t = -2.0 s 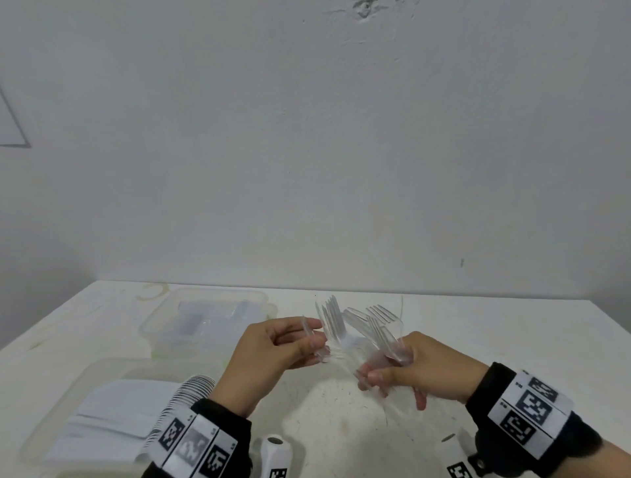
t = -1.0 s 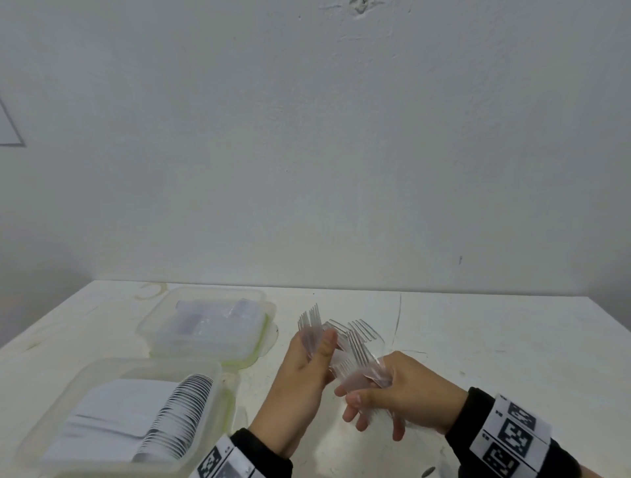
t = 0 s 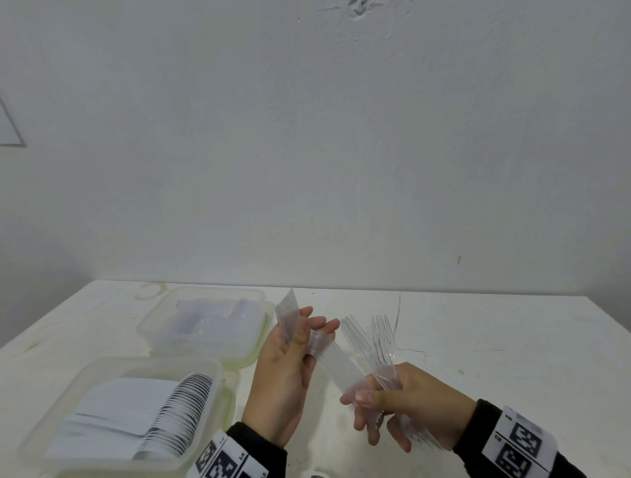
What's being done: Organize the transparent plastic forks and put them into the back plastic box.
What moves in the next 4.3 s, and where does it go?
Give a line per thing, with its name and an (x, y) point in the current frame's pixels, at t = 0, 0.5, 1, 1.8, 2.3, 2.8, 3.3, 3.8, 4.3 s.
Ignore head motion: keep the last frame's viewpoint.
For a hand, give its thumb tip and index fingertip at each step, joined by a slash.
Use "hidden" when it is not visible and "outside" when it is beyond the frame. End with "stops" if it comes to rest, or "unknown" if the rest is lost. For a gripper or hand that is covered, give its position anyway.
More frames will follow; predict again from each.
bunch of transparent plastic forks: (333, 360) (330, 353) (328, 354) (328, 352) (328, 353) (325, 356) (301, 351) (309, 349) (320, 370)
left hand: (299, 317)/(311, 308) (290, 315)/(304, 305) (308, 327)/(326, 317) (321, 316)/(333, 316) (329, 321)/(336, 320) (328, 323)/(338, 316) (295, 311)/(301, 308) (304, 320)/(312, 311) (326, 336)/(336, 328)
right hand: (351, 394)/(339, 401) (353, 393)/(340, 397) (351, 395)/(338, 400) (351, 354)/(367, 380) (349, 361)/(367, 389) (352, 375)/(370, 395) (419, 345)/(412, 355) (401, 346)/(403, 351) (423, 300)/(416, 299)

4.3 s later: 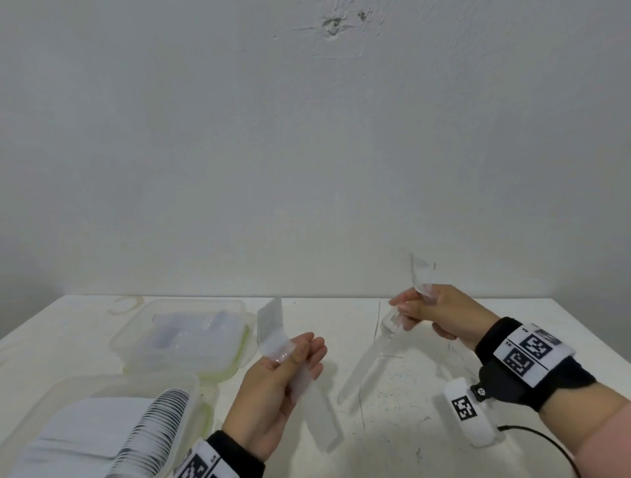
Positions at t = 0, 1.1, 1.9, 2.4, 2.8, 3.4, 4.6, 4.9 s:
bunch of transparent plastic forks: (299, 379) (308, 361) (309, 368) (310, 365) (304, 369) (316, 371) (309, 371) (302, 371)
left hand: (304, 345)/(314, 337) (305, 325)/(313, 317) (303, 331)/(312, 332) (304, 332)/(312, 331) (277, 318)/(288, 328) (297, 312)/(308, 319) (287, 321)/(299, 315) (273, 320)/(288, 315)
right hand: (398, 307)/(392, 305) (340, 365)/(331, 350) (328, 390)/(316, 378) (322, 389)/(312, 342) (324, 398)/(311, 356) (342, 344)/(344, 398) (346, 367)/(342, 378) (351, 351)/(336, 340)

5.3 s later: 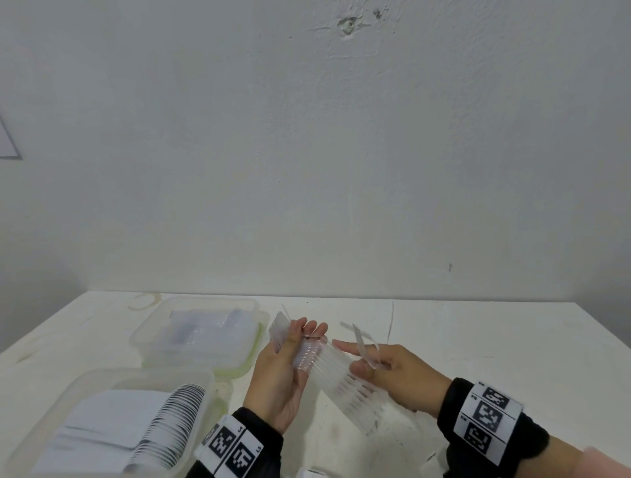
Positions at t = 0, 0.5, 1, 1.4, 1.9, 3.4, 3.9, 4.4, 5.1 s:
bunch of transparent plastic forks: (327, 373) (324, 360) (327, 353) (325, 352) (325, 344) (335, 371) (322, 372) (314, 380) (308, 348)
left hand: (296, 320)/(311, 318) (293, 310)/(303, 315) (292, 305)/(308, 306) (293, 305)/(307, 309) (294, 306)/(300, 312) (317, 322)/(327, 321) (306, 327)/(316, 328) (299, 334)/(304, 332) (301, 313)/(295, 306)
right hand: (346, 369)/(336, 362) (340, 388)/(325, 338) (344, 382)/(329, 337) (348, 371)/(333, 330) (352, 348)/(337, 327) (353, 337)/(351, 337) (392, 289)/(384, 284) (417, 270)/(413, 271) (370, 325)/(369, 325)

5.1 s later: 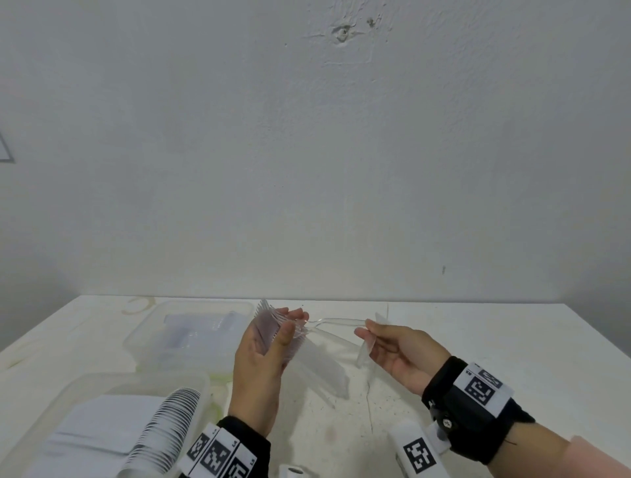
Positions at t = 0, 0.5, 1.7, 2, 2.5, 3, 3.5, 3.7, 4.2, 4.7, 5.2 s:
bunch of transparent plastic forks: (304, 350) (311, 370) (321, 379) (318, 376) (316, 359) (320, 356) (327, 353) (329, 358) (328, 357) (346, 397) (345, 367)
left hand: (297, 315)/(291, 309) (296, 322)/(306, 321) (303, 325)/(312, 321) (300, 324)/(308, 317) (305, 304)/(312, 303) (314, 299)/(318, 299) (326, 332)/(337, 325) (334, 335)/(342, 326) (336, 334)/(345, 330) (370, 391)/(378, 391) (355, 399)/(354, 386)
right hand: (365, 326)/(364, 326) (368, 309)/(346, 298) (322, 387)/(312, 346) (323, 388)/(306, 337) (313, 408)/(301, 403) (313, 404)/(306, 410) (314, 395)/(317, 401) (316, 395)/(313, 402) (333, 394)/(319, 391) (372, 364)/(319, 336) (369, 347)/(341, 320)

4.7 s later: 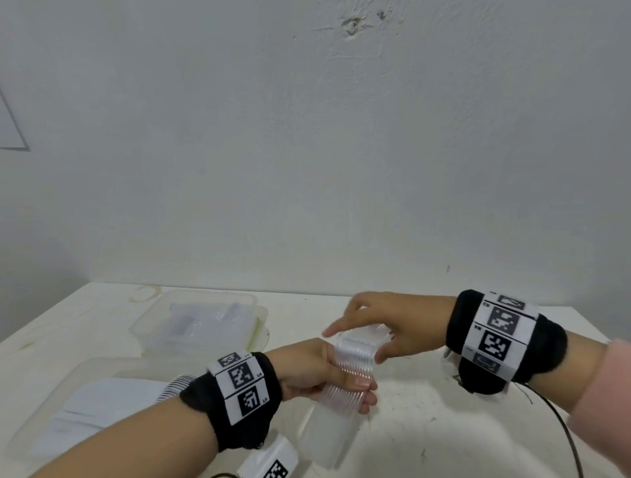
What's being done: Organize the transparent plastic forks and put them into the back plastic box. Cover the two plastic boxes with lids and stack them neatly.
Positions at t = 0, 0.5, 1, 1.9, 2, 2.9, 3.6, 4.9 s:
bunch of transparent plastic forks: (343, 389) (344, 360) (224, 285) (192, 318) (192, 318) (195, 320) (193, 321) (199, 325)
clear plastic box of white cutlery: (107, 406) (107, 406) (107, 406) (107, 406) (107, 406) (107, 406) (107, 406) (258, 425)
left hand: (367, 384)/(375, 385) (353, 392)/(352, 379) (194, 312)/(200, 276) (161, 329)/(181, 308) (162, 329)/(182, 308) (170, 331)/(186, 310) (172, 331)/(186, 308) (184, 380)/(155, 419)
right hand: (371, 359)/(319, 329) (368, 342)/(341, 314) (264, 288)/(244, 265) (210, 330)/(236, 314) (211, 331)/(237, 316) (207, 335)/(229, 309) (209, 333)/(229, 311) (319, 406)/(336, 457)

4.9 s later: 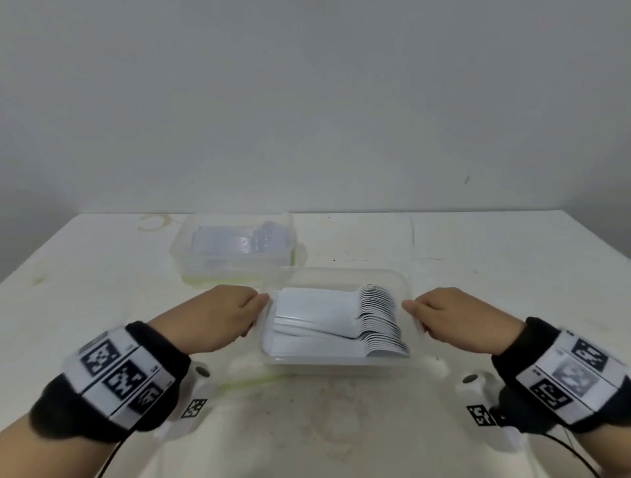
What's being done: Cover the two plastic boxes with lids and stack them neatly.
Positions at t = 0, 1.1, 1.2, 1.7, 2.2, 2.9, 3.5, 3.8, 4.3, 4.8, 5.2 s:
clear plastic box of white cutlery: (337, 321) (454, 299) (454, 299) (454, 299) (454, 299) (454, 299) (454, 299) (404, 347) (402, 351) stops
clear lid with green rim: (231, 365) (231, 365) (222, 351) (220, 349) (244, 228) (418, 319) (420, 324) (416, 326) (413, 328) stops
left hand: (267, 288)/(249, 324) (153, 320)/(130, 335) (156, 330)/(131, 347) (154, 326)/(141, 335) (158, 227)/(143, 224) (327, 333)/(353, 323) (360, 325)/(352, 294) (352, 323)/(334, 312) (347, 321)/(346, 323) (346, 317)/(340, 316) (342, 318)/(346, 327)
right hand: (402, 297)/(429, 331) (283, 308)/(298, 317) (280, 308)/(288, 317) (282, 313)/(283, 308) (353, 218)/(344, 214) (508, 361)/(509, 366) (490, 319)/(488, 298) (486, 321)/(487, 301) (480, 319)/(483, 305) (472, 315)/(469, 301) (469, 319)/(479, 276)

